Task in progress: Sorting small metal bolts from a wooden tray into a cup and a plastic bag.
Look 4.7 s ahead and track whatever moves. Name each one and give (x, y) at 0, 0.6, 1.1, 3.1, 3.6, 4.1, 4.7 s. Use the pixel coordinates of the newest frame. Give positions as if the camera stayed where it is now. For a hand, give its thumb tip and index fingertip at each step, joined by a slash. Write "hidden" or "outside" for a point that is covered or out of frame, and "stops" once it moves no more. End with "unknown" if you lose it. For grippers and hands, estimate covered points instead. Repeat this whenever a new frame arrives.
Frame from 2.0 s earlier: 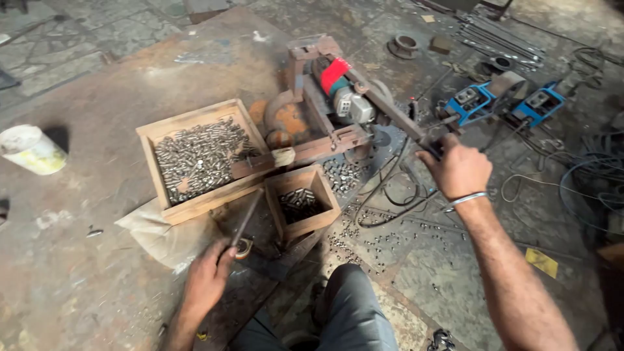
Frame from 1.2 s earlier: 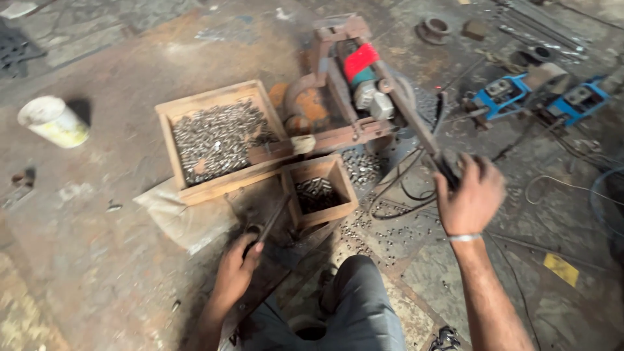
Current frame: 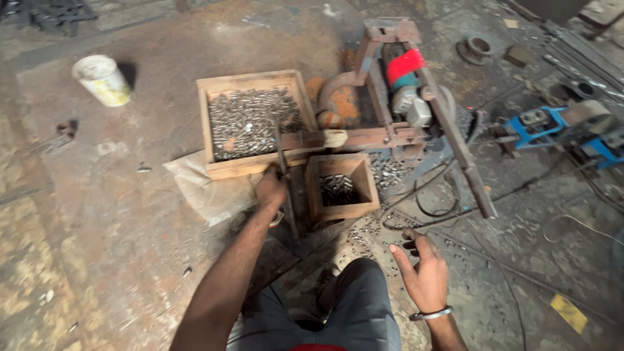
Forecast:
pivoting angle grinder with red tape and lever handle: (410, 94) (401, 90) (420, 73) hidden hidden (422, 68) (398, 89)
left hand: (287, 176)/(279, 173) (268, 178)/(259, 170) (328, 133)/(327, 128) (413, 149)/(401, 119) (405, 148)/(403, 119) (349, 163)/(343, 148) (251, 211)/(238, 205)
right hand: (392, 247)/(408, 232) (467, 175)/(484, 161) (544, 53)/(579, 57) unknown

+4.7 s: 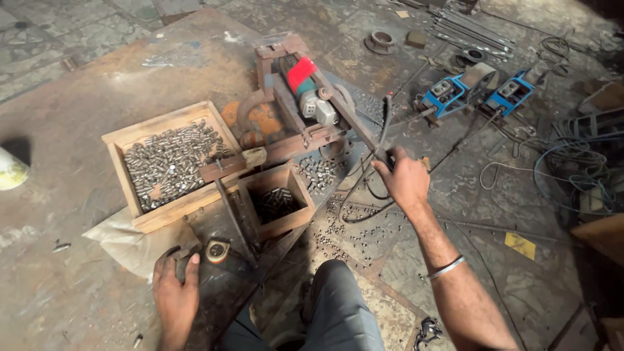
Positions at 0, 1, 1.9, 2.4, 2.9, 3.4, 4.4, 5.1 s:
pivoting angle grinder with red tape and lever handle: (313, 96) (324, 105) stops
small metal bolt: hidden hidden hidden hidden hidden (151, 338) (136, 326) (172, 326)
left hand: (194, 257)/(180, 254) (156, 272)/(137, 274) (77, 321)/(71, 320) (92, 332)/(81, 335) (105, 331)/(92, 331) (105, 330)/(92, 332) (107, 330)/(90, 333) (111, 330)/(96, 333)
right hand: (372, 164)/(392, 156) (278, 278)/(278, 255) (184, 228)/(181, 209) (206, 225)/(203, 214) (169, 342)/(166, 327) (172, 326)/(170, 330) (168, 300)/(162, 308) (186, 321)/(186, 318)

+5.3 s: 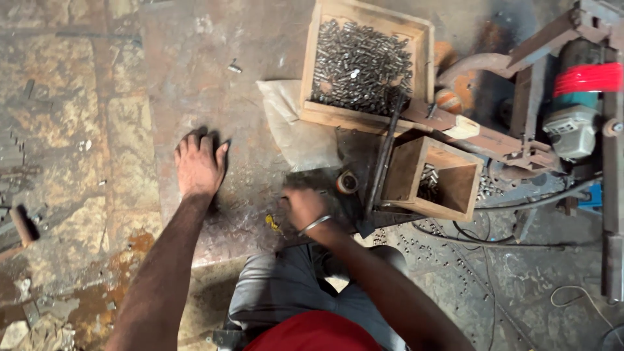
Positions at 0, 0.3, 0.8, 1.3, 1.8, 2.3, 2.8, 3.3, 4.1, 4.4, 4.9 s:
metal rod: (382, 164) (382, 164) (382, 164) (382, 164) (382, 164) (382, 164) (376, 146) (334, 179) (467, 224) (466, 188) (455, 201)
large wooden tray of bolts: (368, 66) (368, 66) (365, 63) (355, 68) (349, 75) (358, 72) stops
small metal bolt: (285, 199) (272, 209) stops
left hand: (226, 145)/(210, 137) (223, 150)/(208, 142) (226, 148)/(207, 139) (230, 148)/(210, 138) (228, 147)/(209, 139) (224, 144)/(205, 136) (256, 155)/(244, 142) (320, 193)/(317, 189) (309, 208)/(311, 208) (275, 213)/(280, 213) (302, 197)/(300, 193)
right hand: (281, 201)/(285, 195) (289, 181)/(295, 178) (289, 115)/(308, 102) (298, 126)/(309, 117) (297, 144)/(306, 132) (323, 177)/(342, 149) (357, 175)/(378, 150) (337, 197)/(344, 176) (464, 222)/(469, 211) (462, 187)/(469, 180) (452, 174)/(463, 163)

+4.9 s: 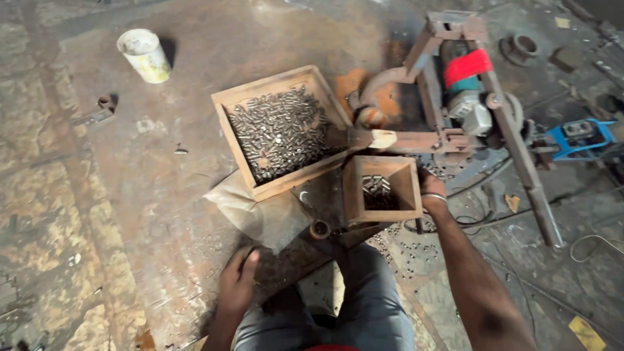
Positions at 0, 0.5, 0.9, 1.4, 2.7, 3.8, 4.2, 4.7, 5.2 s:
metal rod: (419, 210) (425, 247) stops
large wooden tray of bolts: (283, 131) (287, 132) (288, 135) (281, 140) (211, 195) (198, 180) (199, 181) (190, 195) (200, 193)
left hand: (255, 254)/(256, 249) (252, 146)/(238, 149) (250, 139)/(229, 140) (233, 144)/(224, 147) (128, 244)/(121, 238) (127, 229)/(105, 227) (131, 231)/(111, 227) (127, 235)/(114, 235) (140, 235)/(135, 238)
right hand: (407, 185)/(414, 172) (395, 266)/(395, 260) (318, 169)/(321, 171) (314, 175)/(316, 177) (288, 179)/(287, 172) (281, 173)/(277, 164) (277, 179)/(278, 165) (260, 186)/(268, 179) (195, 225)/(205, 189)

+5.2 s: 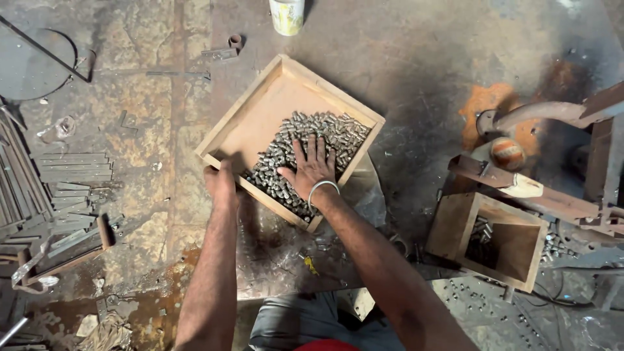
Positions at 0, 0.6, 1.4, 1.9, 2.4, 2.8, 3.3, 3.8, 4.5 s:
large wooden tray of bolts: (291, 141) (291, 141) (292, 139) (297, 142) (300, 138) (308, 136) (303, 122) (300, 129) (312, 130)
left hand: (227, 161)/(221, 162) (229, 158)/(222, 162) (228, 156)/(222, 163) (229, 154)/(221, 161) (231, 149)/(221, 158) (236, 146)/(226, 156) (231, 142)/(223, 153) (234, 139)/(232, 146) (244, 143)/(243, 150)
right hand: (279, 170)/(297, 139) (280, 168)/(297, 140) (281, 165)/(297, 138) (287, 162)/(304, 136) (276, 177)/(289, 145) (271, 157)/(275, 128) (295, 175)/(291, 143) (289, 157)/(290, 122) (297, 165)/(300, 141)

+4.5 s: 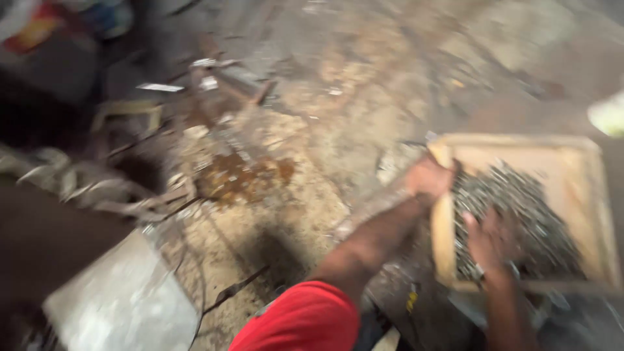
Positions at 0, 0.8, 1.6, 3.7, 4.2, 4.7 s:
large wooden tray of bolts: (522, 213) (485, 203) (486, 208) hidden hidden hidden
left hand: (456, 160)/(440, 162) (432, 162)/(412, 158) (434, 165)/(414, 163) unknown
right hand: (465, 216)/(488, 203) (451, 245)/(465, 234) (469, 246)/(520, 249) unknown

